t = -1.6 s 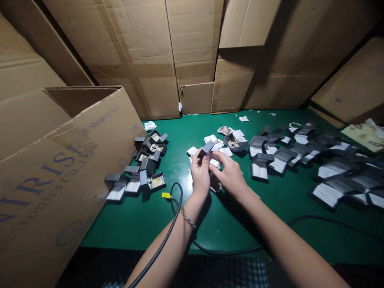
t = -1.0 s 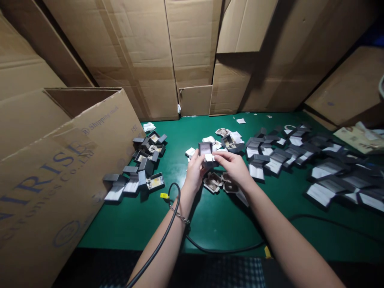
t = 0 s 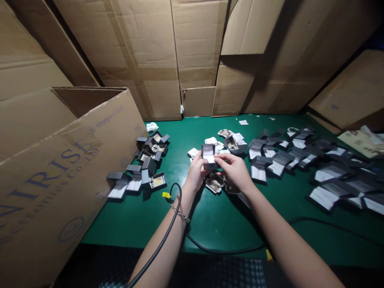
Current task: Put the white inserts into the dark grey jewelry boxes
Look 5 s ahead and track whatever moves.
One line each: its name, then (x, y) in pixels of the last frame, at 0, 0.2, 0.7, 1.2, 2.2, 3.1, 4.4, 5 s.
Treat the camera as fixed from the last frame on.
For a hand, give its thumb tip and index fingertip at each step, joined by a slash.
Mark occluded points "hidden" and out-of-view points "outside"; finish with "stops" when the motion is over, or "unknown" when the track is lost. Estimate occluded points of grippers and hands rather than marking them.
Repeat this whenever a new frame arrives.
dark grey jewelry box: (209, 156) (211, 156) (211, 157) (210, 156) (206, 154) (207, 152) (294, 183) (294, 163)
right hand: (215, 159)/(212, 158) (216, 160)/(214, 159) (213, 161)/(210, 160) (211, 163)/(209, 162) (215, 166)/(205, 158) (216, 164)/(206, 158) (291, 196)/(283, 193) (288, 176)/(283, 169)

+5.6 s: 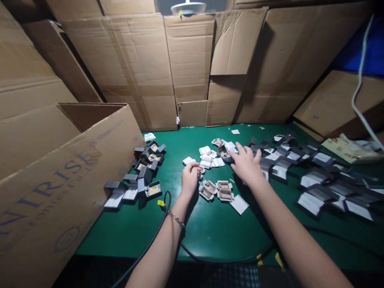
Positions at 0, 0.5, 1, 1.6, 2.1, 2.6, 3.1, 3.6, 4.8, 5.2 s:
dark grey jewelry box: (226, 153) (209, 152) (186, 164) (189, 165) (201, 167) (201, 168) (207, 168) (209, 169) (203, 165) (204, 169)
left hand: (198, 168)/(199, 166) (198, 162)/(197, 157) (183, 163)/(187, 160) (184, 161)/(192, 160) (193, 159)/(201, 160) (193, 162)/(197, 160) (200, 165)/(203, 162) (201, 164)/(204, 163) unknown
right hand: (234, 158)/(230, 155) (218, 162)/(212, 162) (212, 168)/(208, 166) (222, 165)/(217, 165) (215, 169)/(208, 167) (217, 167)/(210, 166) (209, 176)/(208, 179) (207, 178)/(207, 180) (205, 184)/(201, 174) (210, 181)/(204, 175)

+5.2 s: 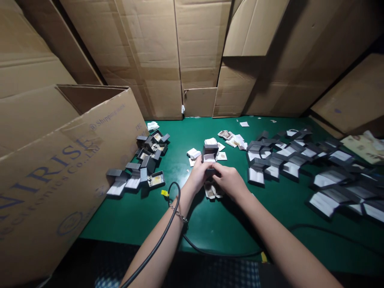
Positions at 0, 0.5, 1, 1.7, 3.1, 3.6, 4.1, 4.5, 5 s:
dark grey jewelry box: (209, 162) (205, 160) (203, 160) (202, 162) (201, 162) (202, 161) (204, 157) (202, 156) (200, 158)
flat white lid insert: hidden hidden hidden hidden (223, 162) (225, 166) (229, 157) (228, 152) (228, 154)
left hand: (214, 163)/(211, 154) (213, 164)/(209, 155) (205, 162)/(207, 155) (206, 165)/(205, 157) (188, 149)/(205, 151) (189, 149)/(202, 149) (202, 152)/(199, 153) (205, 158)/(195, 153) (189, 152)/(198, 150)
right hand: (215, 174)/(208, 168) (216, 175)/(209, 174) (216, 176)/(210, 177) (214, 180)/(202, 175) (221, 164)/(222, 154) (220, 169)/(224, 164) (230, 154)/(229, 147) (225, 154)/(227, 151) (226, 155)/(231, 145)

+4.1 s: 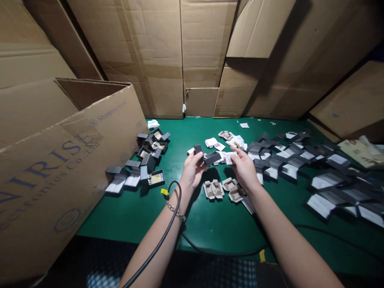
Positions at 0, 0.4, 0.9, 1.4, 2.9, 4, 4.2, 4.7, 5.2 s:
dark grey jewelry box: (205, 156) (203, 156) (200, 157) (199, 160) (208, 166) (196, 158) (198, 159) (203, 160) (205, 161)
flat white lid insert: (230, 158) (229, 153) (229, 154) (230, 154) (213, 162) (219, 171) (216, 168) (225, 155) (224, 154)
left hand: (203, 152)/(200, 152) (206, 158)/(197, 153) (190, 151)/(199, 149) (193, 155)/(196, 152) (207, 162)/(206, 154) (192, 155)/(202, 150) (192, 154)/(204, 151) (196, 155)/(204, 154) (199, 155)/(208, 154)
right hand: (231, 154)/(229, 147) (226, 154)/(228, 151) (227, 155)/(232, 146) (228, 154)/(240, 144) (217, 163)/(214, 158) (216, 175)/(218, 167) (218, 172)/(212, 164) (224, 158)/(226, 156) (225, 153)/(224, 149)

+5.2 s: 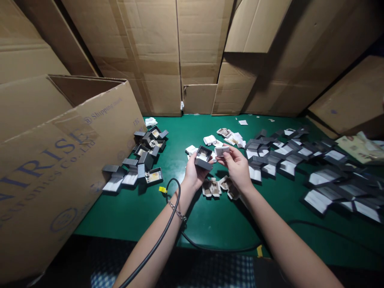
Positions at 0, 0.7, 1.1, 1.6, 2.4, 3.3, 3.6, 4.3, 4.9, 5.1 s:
dark grey jewelry box: (203, 158) (210, 160) (213, 161) (215, 163) (221, 168) (208, 158) (192, 154) (194, 156) stops
flat white lid insert: (222, 151) (216, 156) (215, 156) (215, 156) hidden (208, 150) (191, 147) (193, 149) stops
white folded cushion insert: (211, 188) (211, 188) (211, 188) (211, 188) (211, 188) (211, 188) (211, 188) (207, 179) (214, 158) (214, 158)
left hand: (197, 153)/(206, 152) (205, 151)/(207, 149) (206, 152)/(211, 149) (208, 153)/(213, 151) (217, 159)/(220, 153) (200, 151)/(211, 150) (185, 148)/(197, 145) (186, 150)/(199, 145) (189, 150)/(201, 146) (187, 150)/(197, 145)
right hand: (223, 151)/(222, 146) (216, 155)/(219, 153) (217, 154)/(221, 155) (219, 153)/(223, 151) (218, 157)/(221, 154) (223, 150)/(225, 142) (207, 172)/(207, 165) (211, 186)/(200, 171) (214, 165)/(218, 152) (217, 165)/(218, 153)

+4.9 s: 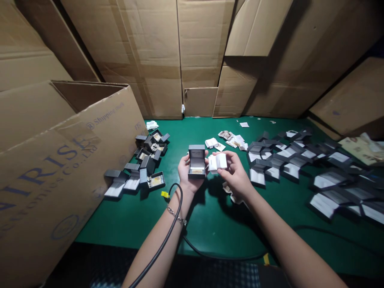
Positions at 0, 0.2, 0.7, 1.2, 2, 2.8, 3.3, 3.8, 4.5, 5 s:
dark grey jewelry box: (197, 162) (195, 162) (199, 163) (201, 165) (204, 166) (195, 161) (197, 159) (202, 158) (215, 165) (216, 164)
flat white lid insert: (197, 154) (195, 154) (200, 156) (202, 158) (206, 159) (196, 152) (197, 152) hidden hidden hidden
white folded cushion insert: (217, 162) (217, 163) (220, 163) (223, 163) (227, 156) (217, 163) (214, 166) (223, 158) (224, 165) (222, 166)
left hand: (191, 154)/(204, 149) (189, 154)/(200, 149) (192, 154)/(205, 151) (195, 156)/(208, 153) (199, 157)/(210, 154) (191, 153)/(201, 149) (193, 153)/(202, 150) (193, 152)/(202, 150) (210, 157)/(211, 154) (212, 160)/(213, 155)
right hand: (217, 169)/(220, 156) (220, 169)/(220, 156) (226, 168)/(221, 154) (228, 163)/(223, 153) (231, 154)/(233, 142) (211, 170)/(221, 150) (211, 170)/(210, 156) (219, 159)/(220, 150) (217, 165)/(217, 163) (216, 169)/(215, 167)

